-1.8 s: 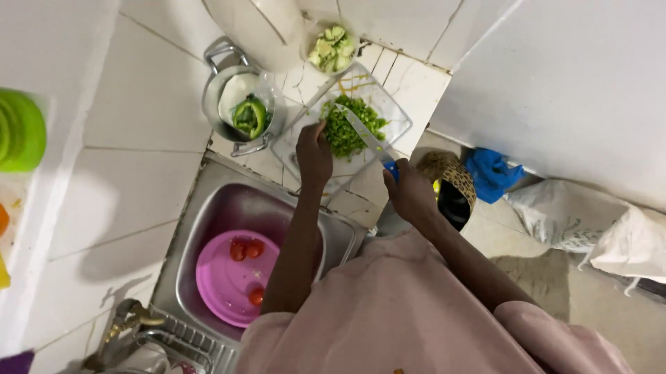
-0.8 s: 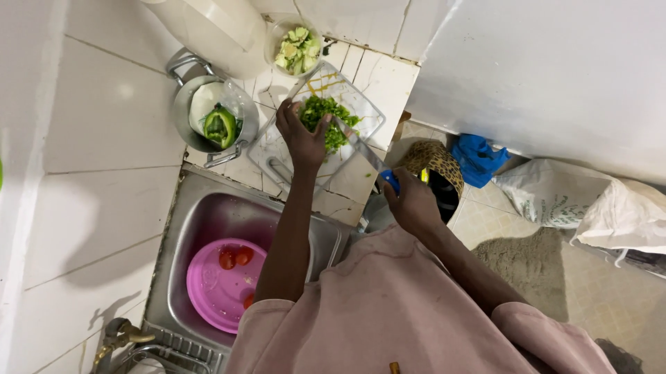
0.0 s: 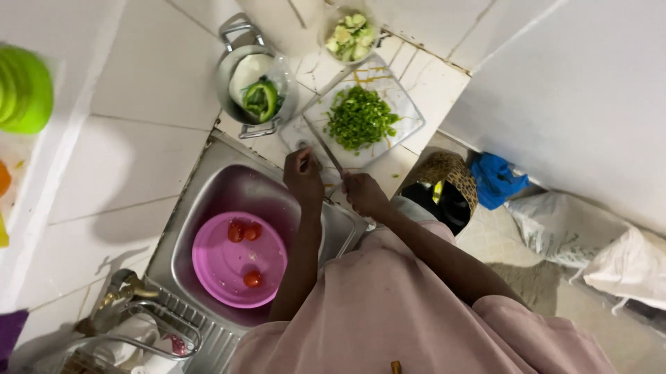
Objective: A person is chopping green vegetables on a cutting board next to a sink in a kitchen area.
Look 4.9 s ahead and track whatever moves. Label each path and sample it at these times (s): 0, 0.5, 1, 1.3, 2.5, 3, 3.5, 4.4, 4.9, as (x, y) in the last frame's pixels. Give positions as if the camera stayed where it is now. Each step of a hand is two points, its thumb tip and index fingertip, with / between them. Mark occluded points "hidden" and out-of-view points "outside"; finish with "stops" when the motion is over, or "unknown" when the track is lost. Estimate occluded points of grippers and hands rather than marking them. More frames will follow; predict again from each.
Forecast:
blue-handled kitchen knife: (331, 156) (345, 143) (354, 147) (357, 145) (353, 146) (349, 146) (381, 148) (373, 152) (373, 161)
green bell pepper half: (260, 100) (260, 100) (260, 100) (260, 100) (260, 100) (260, 100) (276, 72) (321, 148) (324, 144)
left hand: (307, 158)/(308, 149) (320, 159)/(313, 149) (343, 169)/(316, 151) (344, 173)/(315, 154) (342, 175)/(315, 158) (340, 176)/(315, 161) (289, 86)/(251, 51) (327, 158)/(311, 135) (338, 150)/(308, 137)
right hand: (345, 174)/(343, 195) (356, 158)/(351, 187) (372, 161)/(379, 186) (376, 160)/(381, 184) (371, 160)/(378, 187) (360, 166)/(368, 191) (400, 161)/(384, 186) (389, 167)/(371, 182) (387, 171)/(372, 185)

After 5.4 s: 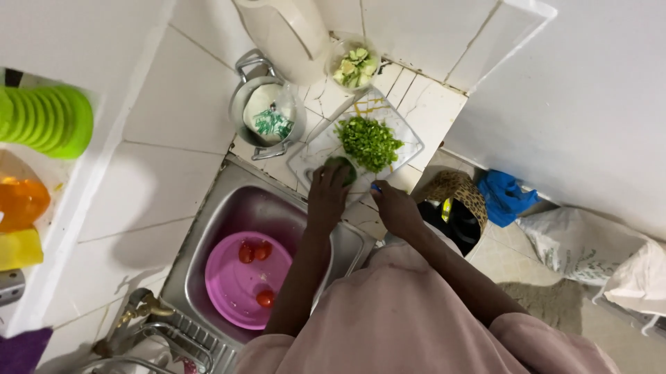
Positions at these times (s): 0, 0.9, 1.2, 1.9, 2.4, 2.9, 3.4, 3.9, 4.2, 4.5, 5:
blue-handled kitchen knife: (368, 180) (350, 156) (361, 168) (367, 177) (364, 177) (363, 176) (364, 170) (358, 171) (364, 179) (369, 180) (363, 177)
green bell pepper half: (340, 170) (350, 170) (351, 171) stops
right hand: (372, 191)/(375, 187) (358, 164)/(376, 190) (369, 175)/(386, 201) (374, 182)/(392, 206) (369, 181)/(388, 204) (366, 179)/(384, 204) (370, 180)/(392, 200) (363, 180)/(381, 196) (368, 187)/(387, 205) (374, 189)/(392, 210) (370, 182)/(388, 206)

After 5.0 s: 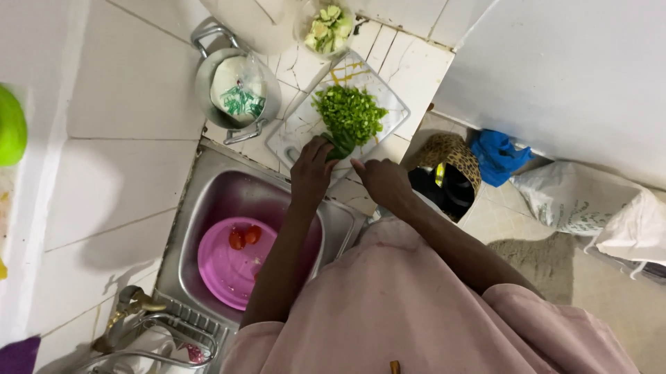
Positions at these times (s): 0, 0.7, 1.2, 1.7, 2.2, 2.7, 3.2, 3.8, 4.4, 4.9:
blue-handled kitchen knife: (344, 154) (337, 146) (346, 158) (348, 157) (345, 154) (363, 171) (352, 166) (349, 164) (339, 154) (347, 163)
right hand: (351, 158)/(373, 182) (341, 156)/(363, 176) (350, 165)/(372, 185) (354, 165)/(377, 187) (353, 162)/(374, 186) (365, 180)/(392, 207) (355, 171)/(375, 199) (349, 171)/(374, 192) (339, 161)/(364, 179) (348, 173)/(371, 193)

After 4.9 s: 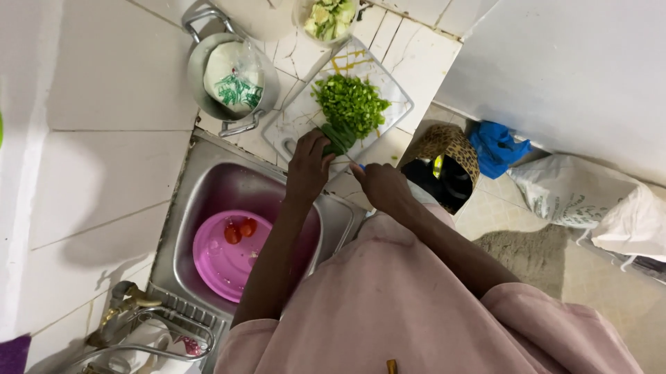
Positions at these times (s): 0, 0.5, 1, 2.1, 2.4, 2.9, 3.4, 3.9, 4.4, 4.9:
blue-handled kitchen knife: (348, 157) (339, 151) (337, 149) (343, 149) (338, 150) (335, 148) (339, 154) (344, 159) (346, 160) (333, 149)
right hand: (349, 168)/(372, 189) (337, 156)/(361, 182) (332, 155)/(355, 175) (347, 157)/(370, 180) (339, 156)/(364, 181) (329, 149)/(352, 172) (338, 160)/(359, 176) (345, 169)/(366, 183) (350, 170)/(369, 184) (332, 156)/(352, 173)

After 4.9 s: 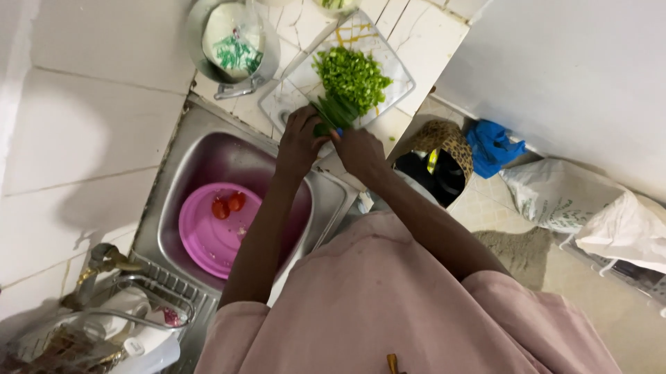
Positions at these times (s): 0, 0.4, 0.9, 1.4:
blue-handled kitchen knife: (331, 124) (335, 131) (335, 136) (339, 135)
right hand: (329, 129)/(348, 151) (334, 139)/(353, 157) (335, 144)/(358, 161) (337, 145)/(358, 163)

